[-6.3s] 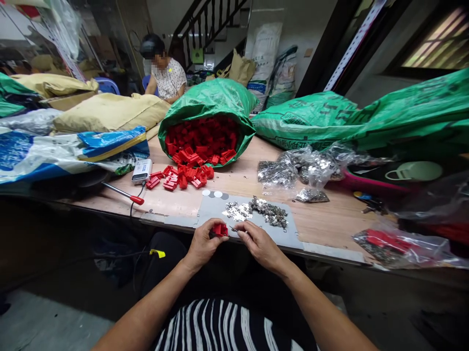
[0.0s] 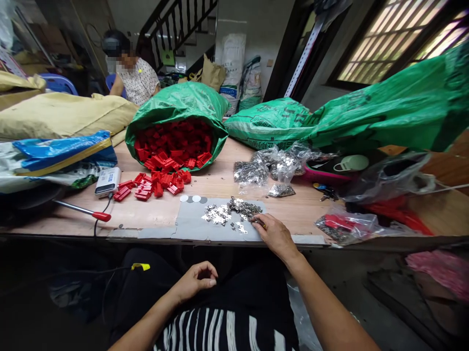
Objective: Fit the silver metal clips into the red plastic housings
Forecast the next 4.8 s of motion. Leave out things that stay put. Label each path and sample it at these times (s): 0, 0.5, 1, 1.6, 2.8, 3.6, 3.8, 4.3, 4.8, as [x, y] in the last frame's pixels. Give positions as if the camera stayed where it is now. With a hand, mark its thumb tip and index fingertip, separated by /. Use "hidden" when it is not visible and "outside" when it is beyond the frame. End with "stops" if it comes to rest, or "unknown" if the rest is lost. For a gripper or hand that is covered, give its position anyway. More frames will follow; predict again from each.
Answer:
silver metal clip: hidden hidden hidden hidden hidden [258, 220] [245, 218] [229, 225] [229, 227]
left hand: [217, 284]/[216, 278] [214, 280]/[214, 275] [213, 279]/[212, 275] [214, 279]/[212, 275] [214, 279]/[213, 275] [218, 280]/[217, 275] [229, 263]/[231, 247] [231, 227]/[228, 224] [231, 227]/[227, 225]
right hand: [256, 224]/[252, 220] [257, 225]/[254, 224] [264, 222]/[258, 218] [260, 222]/[258, 220] [264, 221]/[263, 221] [258, 220]/[258, 218] [245, 221]/[246, 220] [229, 225]/[231, 225] [231, 226]/[236, 226]

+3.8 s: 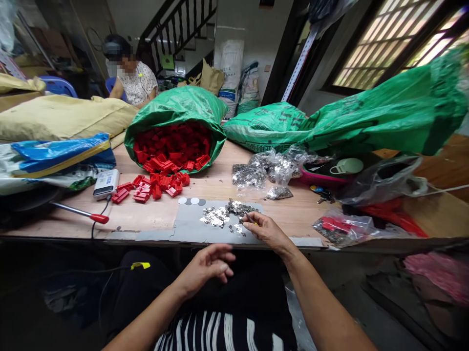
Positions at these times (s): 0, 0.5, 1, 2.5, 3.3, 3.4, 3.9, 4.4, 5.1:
silver metal clip: [243, 220] [227, 227] [228, 230] [230, 229] hidden hidden hidden hidden hidden
left hand: [227, 265]/[229, 250] [229, 229]/[226, 227] [229, 229]/[225, 228] [227, 232]/[223, 232] [221, 235]/[230, 232] [220, 235]/[231, 230] [215, 233]/[224, 227] [212, 238]/[220, 233] [209, 243]/[217, 238]
right hand: [243, 223]/[244, 222] [227, 228]/[230, 227] [229, 229]/[234, 229] [232, 230]/[234, 230] [241, 224]/[236, 223] [243, 223]/[237, 221] [237, 216]/[235, 215] [241, 216]/[237, 213] [235, 218]/[232, 218]

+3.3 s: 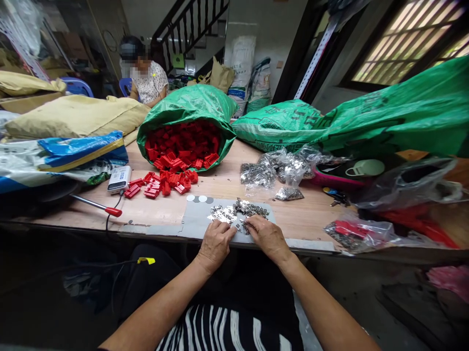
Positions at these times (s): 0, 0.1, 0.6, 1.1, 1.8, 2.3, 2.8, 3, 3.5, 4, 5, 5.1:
left hand: [228, 233]/[237, 231] [227, 234]/[238, 230] [222, 231]/[231, 226] [219, 236]/[227, 232] [216, 241]/[224, 237] stops
right hand: [248, 224]/[243, 223] [250, 223]/[244, 220] [245, 215]/[242, 214] [248, 216]/[244, 213] [242, 217]/[240, 218] [243, 218]/[240, 217] [246, 215]/[245, 216] [246, 215]/[246, 216] [242, 215]/[241, 215] [242, 214]/[240, 214] [242, 214]/[243, 218] [241, 214]/[242, 218]

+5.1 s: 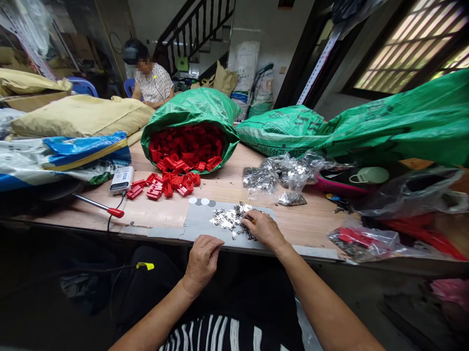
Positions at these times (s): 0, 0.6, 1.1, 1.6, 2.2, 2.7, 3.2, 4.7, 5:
bunch of red plastic housings: [165, 185] [165, 185] [165, 185] [165, 185] [165, 182] [171, 181] [168, 188] [184, 197] [184, 197]
left hand: [218, 245]/[225, 243] [218, 246]/[225, 243] [218, 245]/[225, 243] [212, 237]/[220, 234] [174, 197]/[152, 183] [165, 175]/[148, 171] [170, 181]/[162, 180] [178, 199]/[173, 190] [177, 199]/[172, 189]
right hand: [244, 219]/[245, 222] [240, 216]/[237, 215] [240, 213]/[240, 215] [232, 205]/[229, 200] [184, 192]/[188, 172] [181, 194]/[184, 175] [179, 202]/[177, 181] [199, 156]/[200, 149] [200, 166]/[192, 156]

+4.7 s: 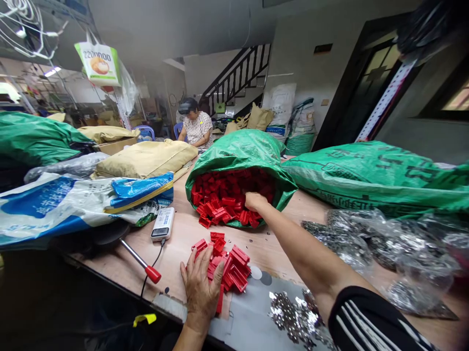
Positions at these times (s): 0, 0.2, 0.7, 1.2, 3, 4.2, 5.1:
bunch of red plastic housings: [226, 265] [225, 266] [227, 268] [226, 263] [227, 263] [222, 271] [215, 273]
left hand: [217, 263]/[212, 247] [216, 264]/[210, 246] [217, 265]/[211, 248] [218, 265]/[208, 246] [222, 267]/[205, 244] [223, 264]/[204, 242] [219, 299]/[212, 283]
right hand: [241, 203]/[242, 193] [242, 216]/[232, 203] [243, 189]/[237, 187] [228, 193]/[227, 189] [233, 191]/[233, 186] [235, 214]/[222, 200] outside

